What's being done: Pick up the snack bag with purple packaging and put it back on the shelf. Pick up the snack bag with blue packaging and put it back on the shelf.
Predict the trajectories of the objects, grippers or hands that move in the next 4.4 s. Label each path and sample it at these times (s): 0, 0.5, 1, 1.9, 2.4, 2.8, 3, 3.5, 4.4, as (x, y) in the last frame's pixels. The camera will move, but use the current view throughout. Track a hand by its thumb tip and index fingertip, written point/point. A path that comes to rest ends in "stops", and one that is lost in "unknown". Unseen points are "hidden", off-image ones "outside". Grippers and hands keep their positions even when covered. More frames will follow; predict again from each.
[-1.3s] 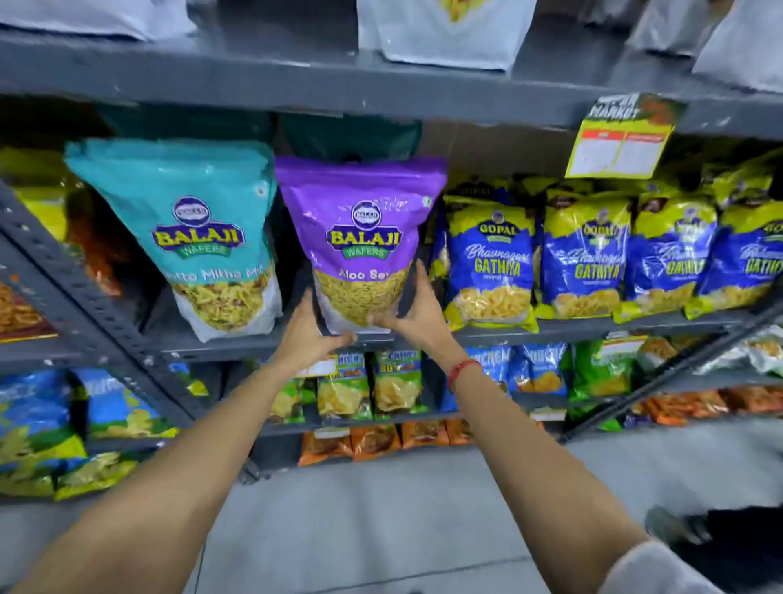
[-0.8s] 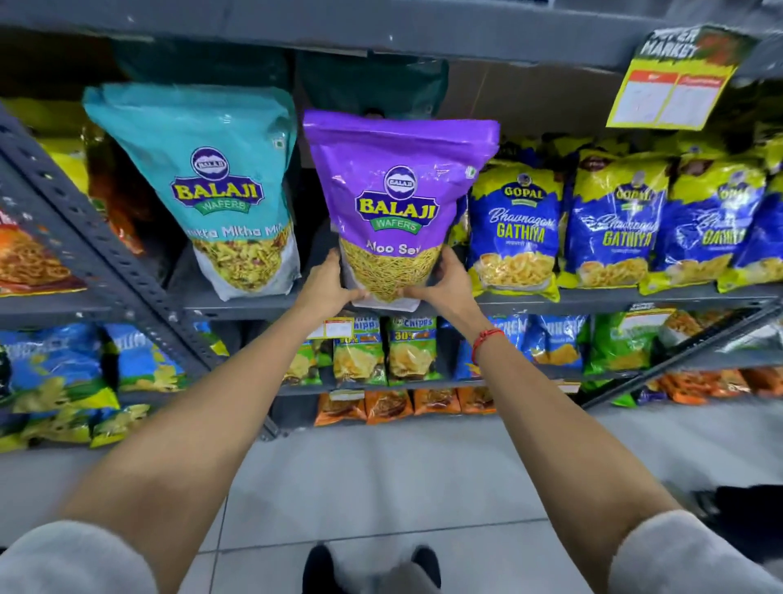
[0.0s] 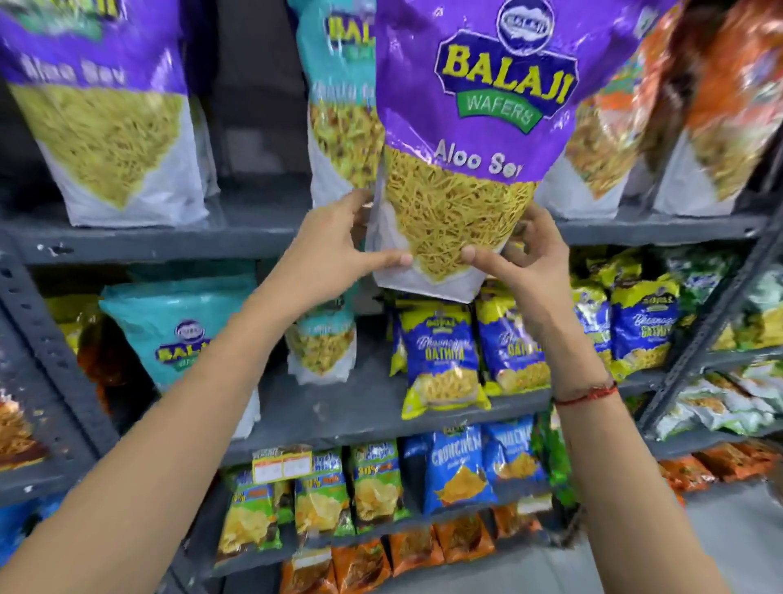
purple Balaji Aloo Sev bag: (483, 122) (513, 67) (506, 102) (506, 125) stops
teal Balaji Khatta Mitha Mix bag: (340, 92) (340, 92) (340, 92) (354, 96) (356, 129) (333, 307) (332, 346) stops
left hand: (419, 260)/(395, 202) (494, 177)/(455, 163) (479, 182)/(451, 158) (339, 203)/(315, 162) (313, 294)/(287, 224) (316, 398)/(286, 353) (315, 425)/(296, 383) (318, 413)/(294, 380) (312, 393)/(304, 383)
right hand: (460, 255)/(495, 203) (527, 161)/(551, 124) (512, 178)/(555, 143) (369, 177)/(407, 153) (349, 277)/(387, 227) (336, 393)/(365, 346) (334, 416)/(361, 378) (336, 409)/(362, 376) (357, 380)/(370, 363)

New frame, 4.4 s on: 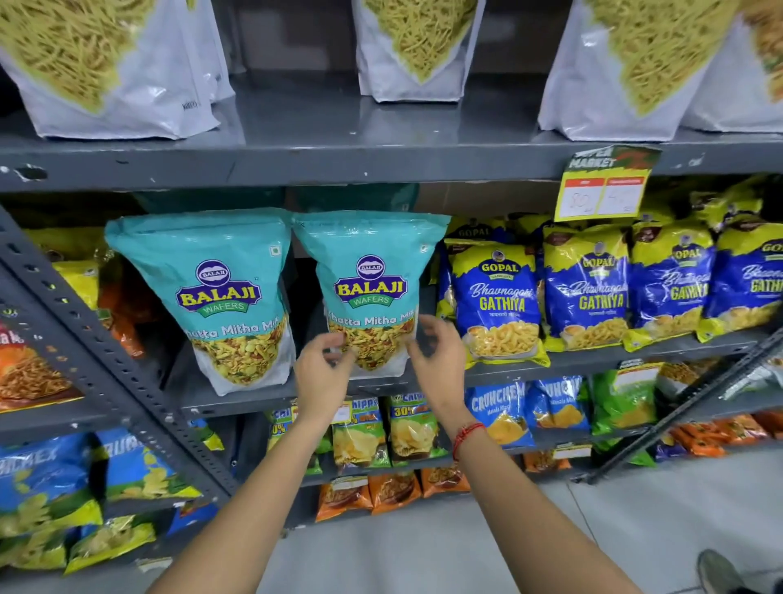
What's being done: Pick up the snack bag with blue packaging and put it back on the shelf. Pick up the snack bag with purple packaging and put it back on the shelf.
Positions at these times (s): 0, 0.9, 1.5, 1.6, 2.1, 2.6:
purple Balaji Aloo Sev bag: (636, 55) outside outside outside outside outside
left hand: (354, 347)/(344, 335) (602, 109)/(555, 55) (477, 81)/(432, 23) (445, 95)/(406, 37) (401, 123)/(361, 68) (407, 132)/(351, 61)
right hand: (404, 335)/(419, 315) (654, 51)/(658, 37) (517, 7)/(539, 11) (480, 17)/(506, 23) (437, 102)/(474, 45) (445, 136)/(487, 43)

